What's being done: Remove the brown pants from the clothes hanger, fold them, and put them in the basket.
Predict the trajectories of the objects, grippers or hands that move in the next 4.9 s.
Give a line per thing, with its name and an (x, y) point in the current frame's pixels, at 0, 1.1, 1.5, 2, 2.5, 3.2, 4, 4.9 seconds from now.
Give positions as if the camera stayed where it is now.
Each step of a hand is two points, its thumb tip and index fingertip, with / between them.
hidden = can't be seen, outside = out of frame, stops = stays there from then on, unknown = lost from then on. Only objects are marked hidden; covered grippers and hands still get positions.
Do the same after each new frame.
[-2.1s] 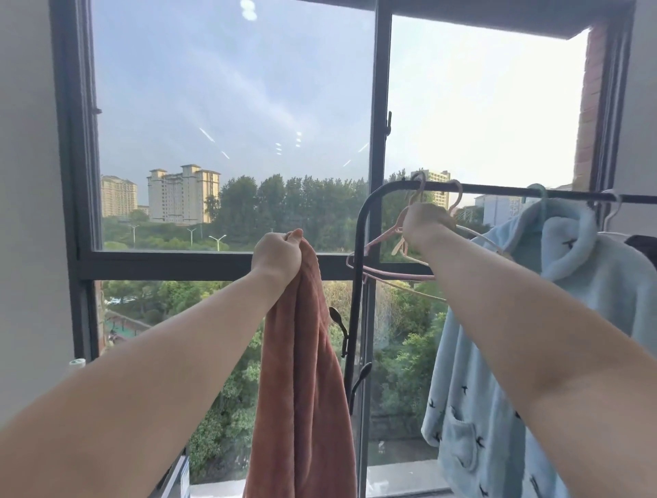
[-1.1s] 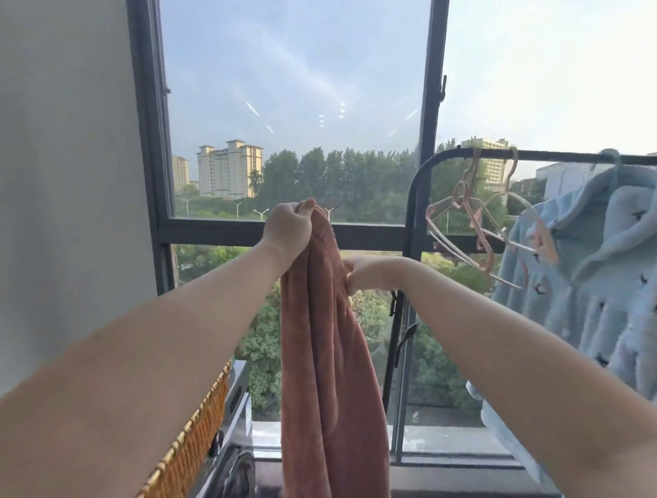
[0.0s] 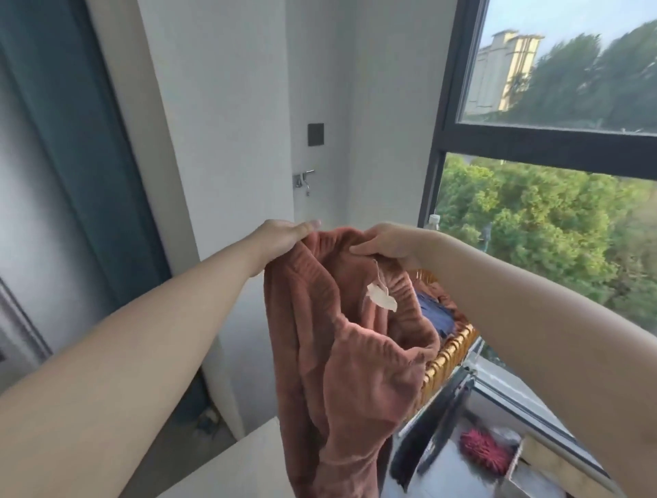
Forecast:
brown fleece pants: (344, 365) outside outside outside outside outside outside outside
left hand: (320, 223)/(312, 245) (213, 403)/(226, 402) (216, 387)/(226, 374) (251, 472)/(288, 422) (262, 385)/(261, 380) (249, 494)/(272, 432) (327, 422)/(333, 455) (300, 422)/(318, 384)
right hand: (348, 254)/(349, 258) (388, 405)/(382, 389) (445, 378)/(437, 390) (430, 416)/(427, 414) (422, 388)/(432, 399) (404, 433)/(381, 431) (355, 459)/(338, 442) (344, 425)/(346, 417)

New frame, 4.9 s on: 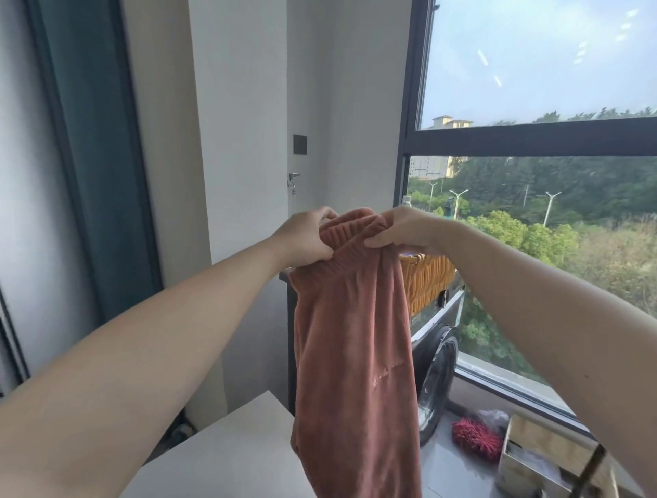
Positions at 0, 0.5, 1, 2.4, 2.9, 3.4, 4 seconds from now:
brown fleece pants: (354, 365) (336, 338) (318, 284) (295, 324) (306, 491) (315, 497) (258, 482)
left hand: (327, 250)/(340, 223) (319, 247)/(321, 257) (315, 261)/(348, 303) (278, 343)/(285, 329) (284, 448)/(291, 467) (325, 446)/(338, 460) (248, 432)/(257, 453)
right hand: (364, 245)/(365, 240) (366, 153)/(368, 158) (354, 98)/(350, 109) (399, 224)/(413, 219) (375, 331)/(383, 320) (366, 354)/(377, 343) (291, 443)/(297, 443)

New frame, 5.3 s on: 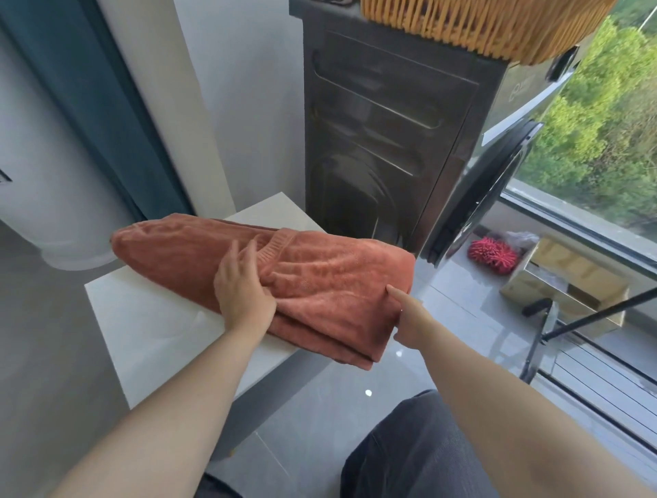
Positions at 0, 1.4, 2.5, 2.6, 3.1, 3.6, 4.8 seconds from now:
brown fleece pants: (298, 282) (333, 269) (273, 257) (277, 256) (313, 226) (259, 271) (271, 279)
left hand: (259, 288)/(252, 244) (240, 249)/(259, 247) (222, 246)/(228, 250) (223, 222)/(237, 227) (294, 178)/(314, 181) (176, 274)/(157, 259) (261, 267)/(259, 242)
right hand: (381, 284)/(394, 298) (321, 181)/(332, 178) (338, 241)/(326, 257) (352, 254)/(344, 253) (335, 260)/(343, 253) (336, 299)/(321, 273) (360, 312)/(323, 263)

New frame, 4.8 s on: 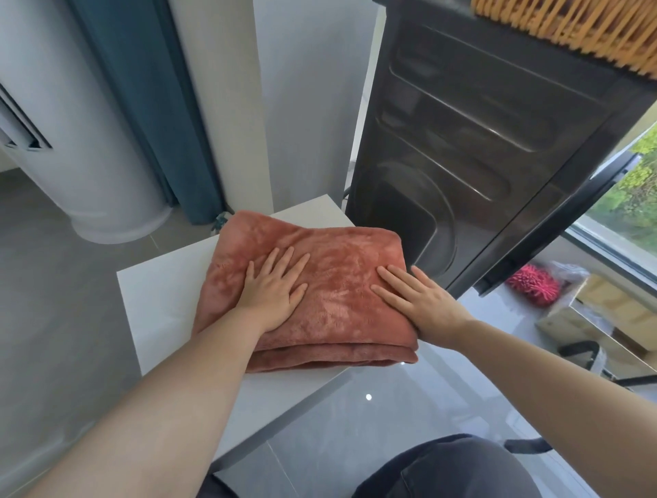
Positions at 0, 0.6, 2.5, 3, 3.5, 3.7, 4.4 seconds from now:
brown fleece pants: (313, 293) (299, 294) hidden hidden hidden outside outside
left hand: (305, 280)/(305, 250) (359, 343)/(348, 278) unknown
right hand: (406, 342)/(373, 284) (384, 309)/(374, 297) unknown

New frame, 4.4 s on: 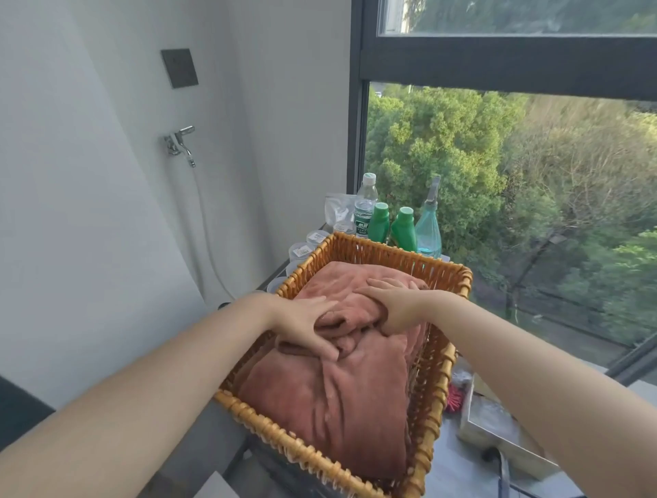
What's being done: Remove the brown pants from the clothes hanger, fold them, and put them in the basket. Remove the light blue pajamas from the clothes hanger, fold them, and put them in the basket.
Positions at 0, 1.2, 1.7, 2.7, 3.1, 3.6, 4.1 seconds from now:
brown fleece pants: (344, 365) (356, 366) (353, 368) (359, 359) (394, 435) stops
left hand: (337, 357)/(337, 301) (346, 343)/(331, 308) (358, 369)/(331, 318) (336, 366)/(337, 327) (426, 366)/(431, 301) outside unknown
right hand: (381, 329)/(355, 288) (365, 327)/(379, 292) (358, 322)/(374, 281) (382, 331)/(384, 289) (520, 363)/(516, 304) outside unknown

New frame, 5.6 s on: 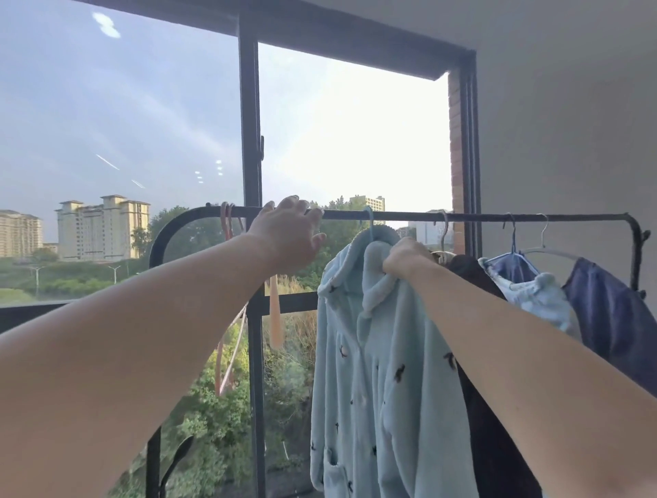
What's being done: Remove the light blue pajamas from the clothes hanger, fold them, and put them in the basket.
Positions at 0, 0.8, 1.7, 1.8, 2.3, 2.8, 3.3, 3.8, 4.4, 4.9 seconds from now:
light blue pajama top: (385, 370) (389, 423) outside outside outside outside outside outside outside outside
teal plastic hanger: (371, 234) (385, 263) outside outside outside outside outside outside outside outside
left hand: (323, 233)/(319, 206) (342, 279)/(342, 254) outside outside outside outside outside outside outside outside
right hand: (390, 265)/(397, 260) (438, 275)/(442, 267) (338, 489)/(345, 491) (310, 486)/(310, 483) outside outside outside outside outside outside

